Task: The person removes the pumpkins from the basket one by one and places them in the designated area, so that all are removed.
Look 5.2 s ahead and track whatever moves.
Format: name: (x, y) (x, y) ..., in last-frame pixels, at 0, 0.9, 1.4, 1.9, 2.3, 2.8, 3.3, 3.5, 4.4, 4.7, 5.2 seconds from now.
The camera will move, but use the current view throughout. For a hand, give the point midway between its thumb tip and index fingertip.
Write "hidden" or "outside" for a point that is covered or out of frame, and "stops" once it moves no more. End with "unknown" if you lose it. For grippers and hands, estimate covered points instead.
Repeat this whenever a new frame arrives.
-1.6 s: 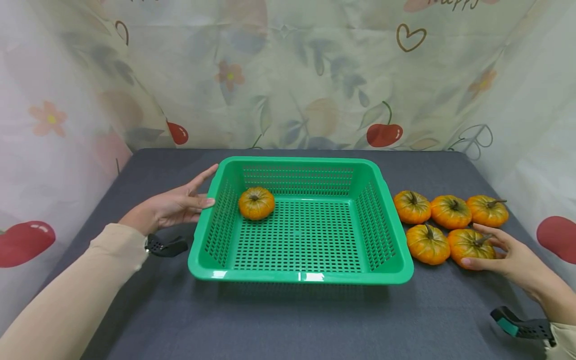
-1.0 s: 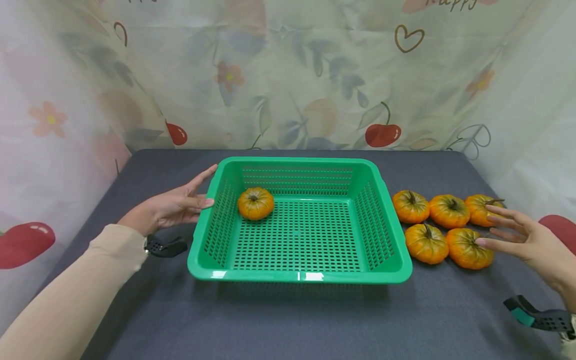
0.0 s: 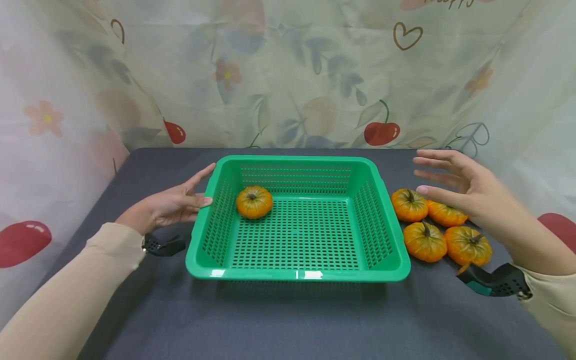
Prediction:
small orange pumpkin: (254, 203) (254, 203) (254, 203) (254, 203) (254, 203) (251, 204) (251, 204) (253, 205) (272, 194) (285, 190) (314, 187)
right hand: (412, 173) (312, 167) (281, 172) (262, 186) (257, 197) (251, 200) (250, 201) (252, 201) (271, 191) (283, 187) (309, 186)

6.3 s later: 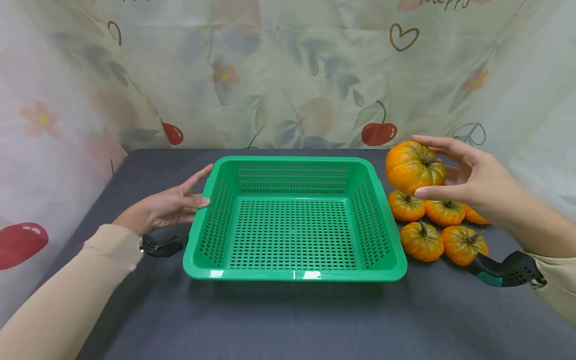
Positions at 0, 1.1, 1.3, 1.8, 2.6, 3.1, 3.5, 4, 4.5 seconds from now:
small orange pumpkin: (415, 168) (517, 208) (521, 216) (514, 233) (503, 243) (502, 244) (502, 243) (502, 244) hidden
right hand: (408, 166) (512, 200) (512, 205) (509, 223) (498, 232) stops

